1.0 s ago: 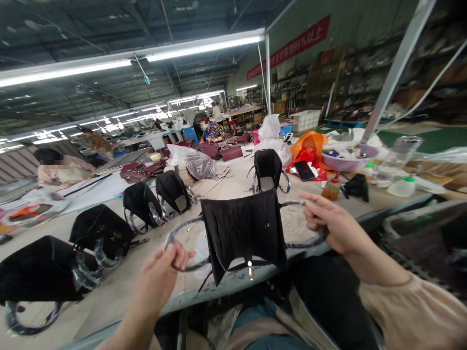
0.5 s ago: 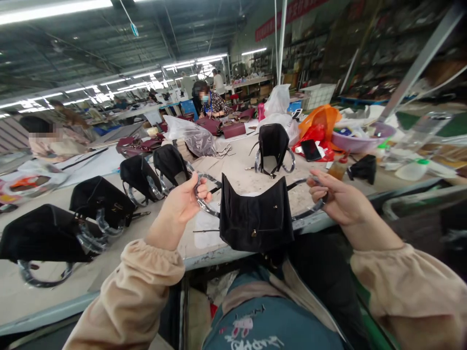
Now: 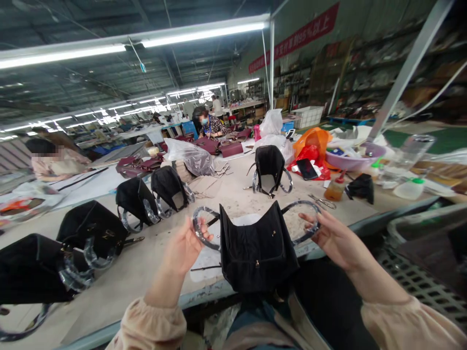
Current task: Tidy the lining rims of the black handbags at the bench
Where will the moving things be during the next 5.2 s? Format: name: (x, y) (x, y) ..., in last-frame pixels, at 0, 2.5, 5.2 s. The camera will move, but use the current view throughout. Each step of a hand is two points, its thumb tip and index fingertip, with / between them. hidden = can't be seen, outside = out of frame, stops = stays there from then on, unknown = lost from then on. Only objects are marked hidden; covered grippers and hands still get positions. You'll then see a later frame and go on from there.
black handbag with plastic-wrapped handles: (257, 252) (242, 253) (172, 214)
left hand: (192, 217)/(205, 221) (212, 269)/(217, 247) (193, 286)/(195, 283)
right hand: (316, 215)/(310, 205) (291, 238)/(298, 216) unknown

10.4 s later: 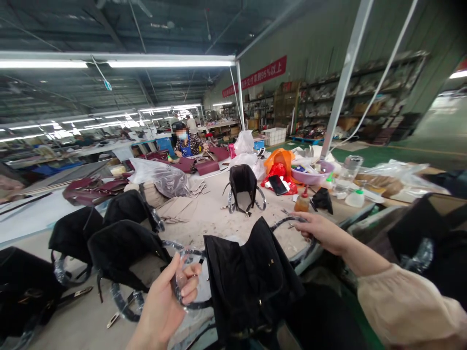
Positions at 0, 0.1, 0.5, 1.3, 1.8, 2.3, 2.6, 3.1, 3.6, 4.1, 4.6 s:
black handbag with plastic-wrapped handles: (250, 282) (258, 276) (251, 256) (264, 262) (271, 265) (274, 265) stops
left hand: (186, 255)/(195, 254) (189, 251)/(197, 240) (203, 261)/(207, 248) (223, 250)/(222, 237) (223, 246)/(225, 239) (223, 246)/(225, 239) (224, 247)/(227, 239) (223, 247)/(227, 238) (225, 250)/(227, 241) (224, 246)/(227, 241) (224, 245)/(227, 241)
right hand: (293, 220)/(291, 212) (306, 216)/(299, 207) unknown

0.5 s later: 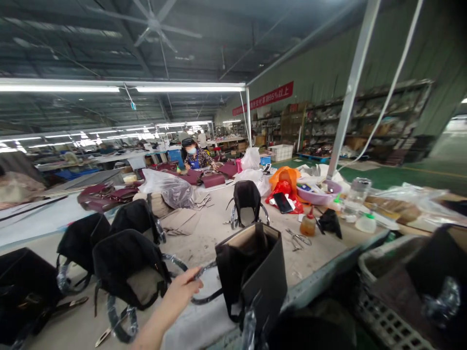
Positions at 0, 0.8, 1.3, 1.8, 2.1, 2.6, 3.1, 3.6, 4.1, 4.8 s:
black handbag with plastic-wrapped handles: (252, 279) (266, 287) (273, 291) (277, 291) (280, 293) (284, 289) (283, 290) (282, 290) (281, 290) (279, 295)
left hand: (200, 280)/(206, 267) (221, 269)/(221, 256) (222, 266)/(224, 258) (221, 266)/(224, 258) (223, 267)/(226, 258) (221, 267)/(226, 257) (223, 270)/(226, 260) (222, 266)/(226, 260) (223, 264)/(226, 261) (225, 262)/(226, 263)

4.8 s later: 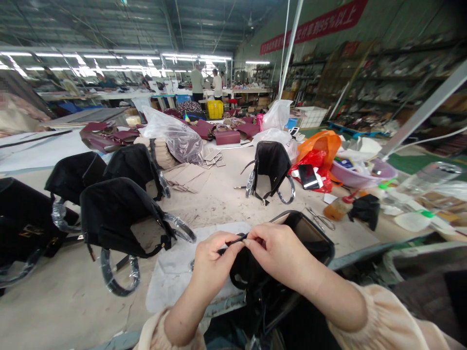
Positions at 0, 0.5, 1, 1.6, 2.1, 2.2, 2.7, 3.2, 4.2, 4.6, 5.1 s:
left hand: (241, 243)/(243, 243) (240, 241)/(240, 243) (239, 240)/(240, 242) (239, 237)/(240, 235) (243, 242)/(247, 236) (243, 240)/(246, 237) (251, 233)/(250, 233) (252, 230)/(249, 237) (251, 231)/(247, 229) (245, 231)/(244, 229) (243, 231)/(245, 228)
right hand: (251, 240)/(252, 248) (265, 233)/(267, 240) (263, 230)/(268, 236) (262, 228)/(265, 232) (263, 227)/(266, 233) (263, 227)/(266, 233) (265, 228)/(267, 228) (278, 223)/(282, 229) (274, 219)/(274, 211) (277, 234)/(277, 239) (275, 234)/(279, 240)

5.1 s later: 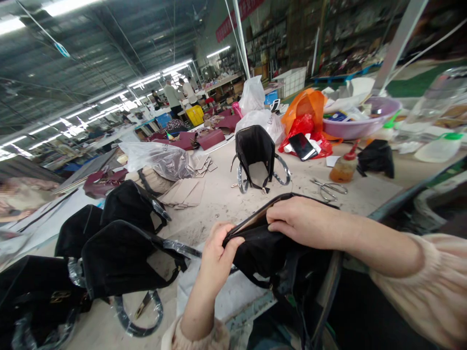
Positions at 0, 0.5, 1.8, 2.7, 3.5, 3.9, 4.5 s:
left hand: (238, 236)/(239, 231) (239, 234)/(241, 233) (240, 233)/(242, 234) (242, 242)/(240, 231) (257, 218)/(258, 223) (254, 212)/(248, 227) (255, 214)/(247, 227)
right hand: (271, 228)/(277, 232) (267, 215)/(274, 216) (264, 208)/(272, 211) (264, 208)/(268, 207) (264, 207)/(269, 207) (277, 203)/(278, 200) (274, 198)/(277, 199)

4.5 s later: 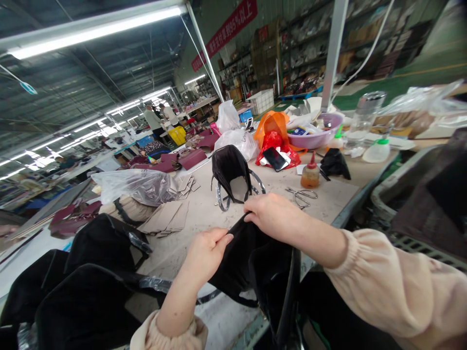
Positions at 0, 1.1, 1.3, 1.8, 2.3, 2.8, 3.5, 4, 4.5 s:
black handbag with plastic-wrapped handles: (258, 270) (261, 264) (261, 264) (262, 263) (265, 266) (259, 267) (260, 266) (260, 267) (260, 285)
left hand: (230, 235)/(224, 250) (238, 227)/(232, 241) (239, 228)/(233, 242) (238, 227)/(241, 231) (250, 213)/(241, 226) (233, 242)/(247, 238) (251, 212)/(251, 220) (246, 209)/(245, 215) unknown
right hand: (247, 216)/(250, 217) (258, 208)/(262, 208) (257, 208)/(261, 208) (257, 206)/(260, 207) (258, 205)/(261, 207) (256, 207)/(260, 208) (259, 205)/(259, 206) (312, 325)/(301, 270) (315, 239)/(294, 213)

